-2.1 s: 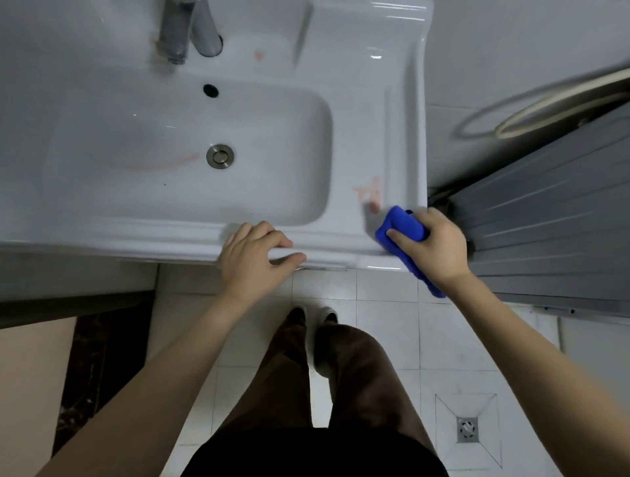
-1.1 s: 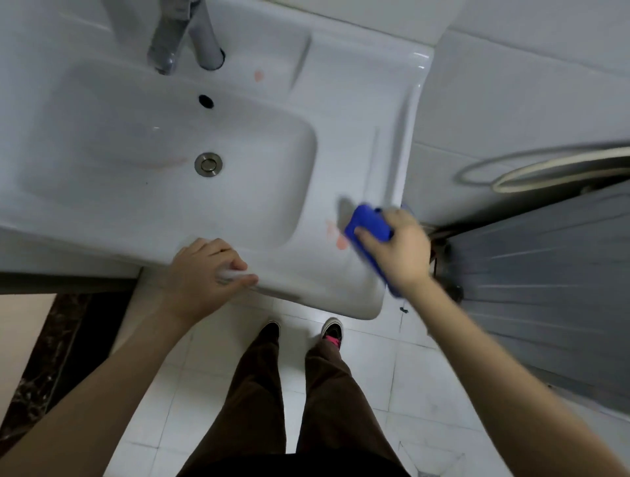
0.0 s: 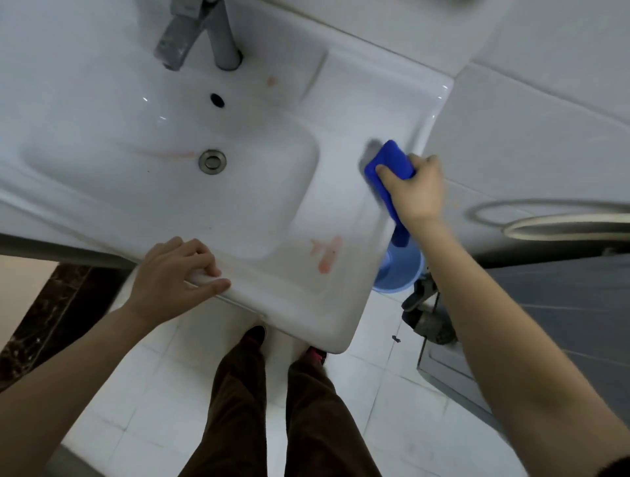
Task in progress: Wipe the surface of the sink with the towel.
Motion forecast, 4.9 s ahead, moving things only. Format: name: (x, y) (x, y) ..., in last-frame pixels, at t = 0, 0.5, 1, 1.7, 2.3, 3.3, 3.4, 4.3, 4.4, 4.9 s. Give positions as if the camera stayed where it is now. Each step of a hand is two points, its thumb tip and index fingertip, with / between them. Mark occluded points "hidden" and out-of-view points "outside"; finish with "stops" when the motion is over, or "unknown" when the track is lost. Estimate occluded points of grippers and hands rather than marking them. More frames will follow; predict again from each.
blue towel: (391, 178) (382, 205) (349, 288) (347, 271) (372, 210) (289, 255) (295, 262) (370, 130) (395, 122) (331, 182)
left hand: (226, 281)/(211, 278) (227, 281)/(210, 277) (226, 283)/(209, 278) (271, 297)/(252, 299) (266, 289)/(250, 298) (265, 290)/(247, 294) (266, 290)/(248, 294) stops
right hand: (380, 168)/(395, 179) (370, 189)/(389, 201) (333, 277)/(355, 284) (338, 273)/(360, 269) (348, 203)/(374, 205) (269, 256)/(282, 241) (274, 270)/(285, 251) (350, 135)/(354, 112) (381, 126)/(386, 104) (304, 181)/(311, 168)

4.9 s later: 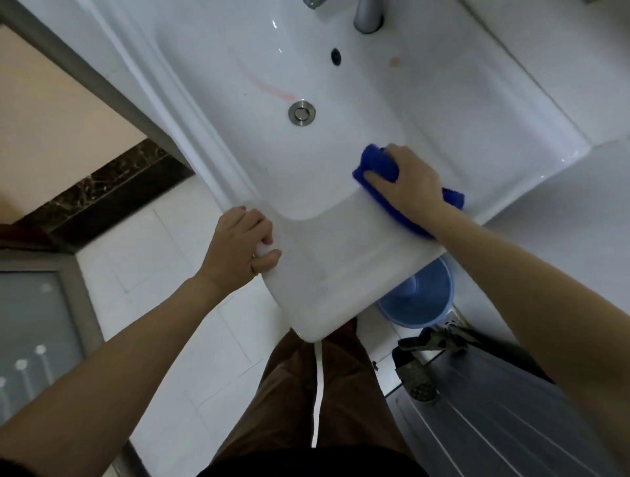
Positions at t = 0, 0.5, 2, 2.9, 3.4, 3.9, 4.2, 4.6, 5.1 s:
blue towel: (394, 187) (379, 281) (478, 108) (482, 125) (459, 230) (398, 341) (399, 326) (239, 415) outside
left hand: (276, 244)/(260, 242) (273, 245)/(258, 244) (399, 215)/(412, 186) (399, 215)/(412, 183) (377, 209)/(390, 181) (238, 296)/(249, 273) (58, 405)/(85, 356) outside outside
right hand: (369, 172)/(384, 164) (344, 286)/(346, 278) (453, 120)/(447, 92) (462, 135)/(460, 110) (430, 213)/(445, 216) (358, 311)/(384, 324) (370, 289)/(401, 317) (204, 401)/(224, 407) outside

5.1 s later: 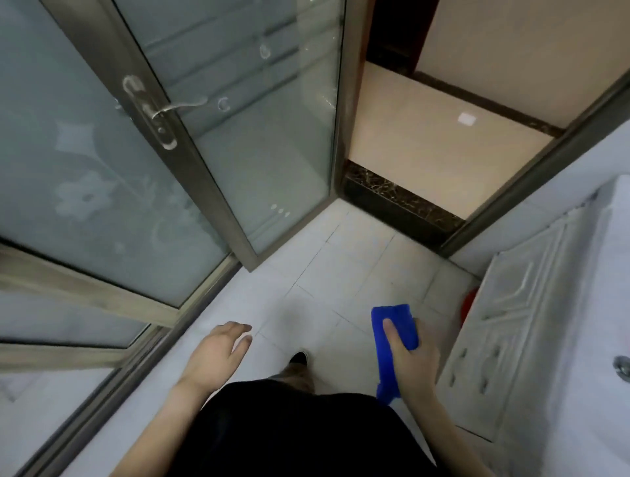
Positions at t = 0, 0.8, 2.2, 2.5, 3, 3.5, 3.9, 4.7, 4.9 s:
blue towel: (392, 346) (410, 152) (581, 228) outside (628, 430) (591, 318) outside outside outside
left hand: (247, 336)/(251, 328) (308, 151)/(309, 156) (567, 173)/(563, 180) outside outside stops
right hand: (389, 322)/(397, 340) (410, 134)/(415, 139) (607, 232)/(597, 234) outside outside (605, 312)/(604, 321) outside outside outside

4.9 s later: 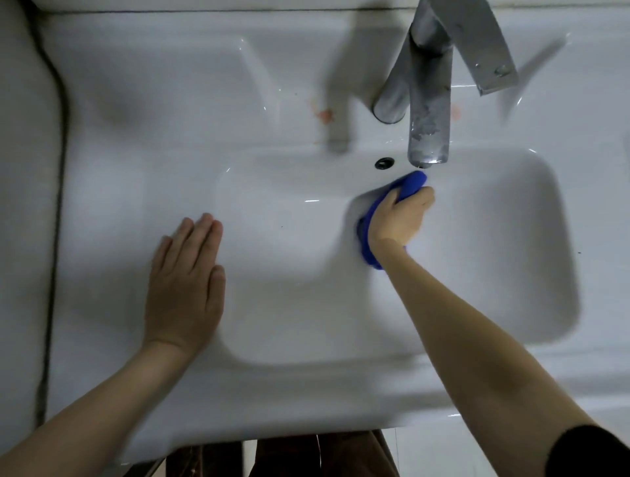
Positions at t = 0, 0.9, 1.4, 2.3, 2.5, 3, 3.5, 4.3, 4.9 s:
blue towel: (386, 214) (283, 215) (370, 359) (333, 131) (327, 120) (285, 130) (272, 125) (300, 118) (312, 180)
left hand: (214, 263)/(215, 225) (208, 262)/(213, 224) (207, 264)/(214, 225) (214, 178)/(219, 142) stops
right hand: (399, 192)/(406, 197) (278, 193)/(288, 197) (332, 361)/(325, 346) (327, 101)/(339, 104) (317, 89)/(334, 108) (275, 106)/(296, 121) (275, 89)/(274, 110) (292, 88)/(306, 105) (308, 165)/(319, 175)

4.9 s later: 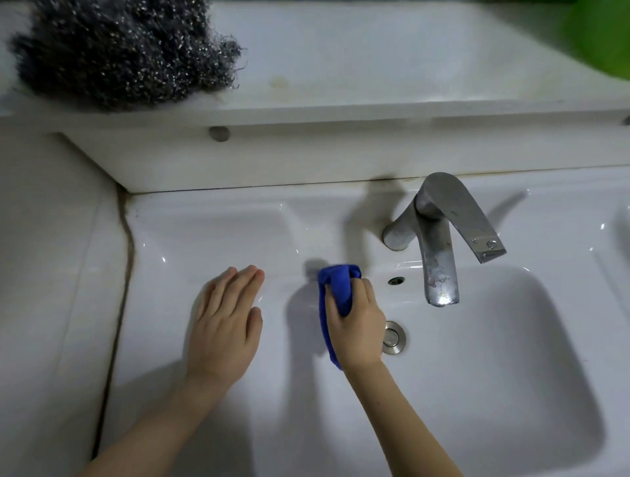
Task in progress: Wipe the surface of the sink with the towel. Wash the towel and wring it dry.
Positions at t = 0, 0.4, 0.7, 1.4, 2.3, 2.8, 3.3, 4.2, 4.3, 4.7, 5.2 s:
blue towel: (338, 303) (423, 370) (507, 324) (474, 263) (436, 251) (507, 263) (561, 391) (446, 271) (443, 287) (559, 401) outside
left hand: (251, 306)/(254, 272) (251, 309)/(253, 276) (319, 294)/(311, 261) (354, 272)/(344, 245) (355, 271)/(346, 243) (357, 273)/(346, 245) (357, 274)/(345, 245) (351, 274)/(346, 244) (351, 275)/(347, 243) (385, 248)/(390, 234) (495, 253)/(505, 266)
right hand: (333, 290)/(343, 298) (426, 324)/(435, 350) (509, 285)/(514, 303) (460, 246)/(476, 256) (422, 239)/(429, 243) (498, 260)/(508, 256) (533, 382)/(551, 391) (438, 251)/(441, 260) (431, 270)/(433, 276) (522, 346)/(562, 375) outside

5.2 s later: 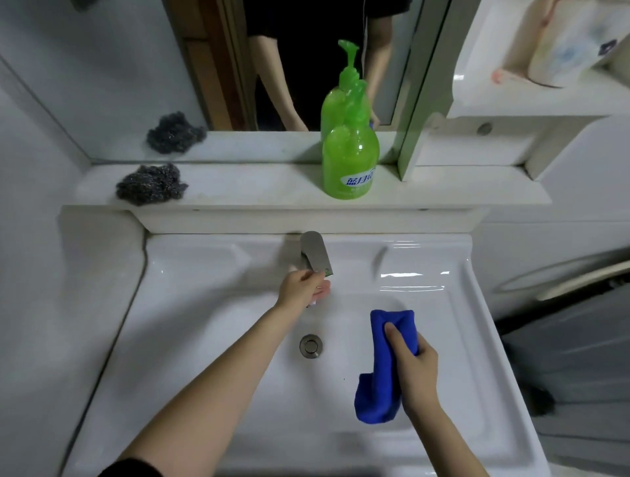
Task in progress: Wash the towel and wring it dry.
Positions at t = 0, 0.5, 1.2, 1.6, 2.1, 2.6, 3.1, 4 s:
blue towel: (385, 366) (367, 385) (302, 350) (287, 344) (301, 354) (296, 333) (286, 336) (291, 347)
left hand: (323, 274)/(326, 280) (320, 260)/(323, 266) (264, 318)/(273, 322) (290, 311)/(304, 321) (302, 322)/(315, 334) (274, 317)/(284, 314) (257, 316)/(265, 317) (276, 316)/(285, 324)
right hand: (384, 329)/(400, 357) (370, 346)/(376, 373) (309, 319)/(306, 336) (296, 316)/(293, 325) (305, 334)/(313, 335) (318, 333)/(314, 335) (311, 322)/(315, 339) (295, 335)/(292, 346)

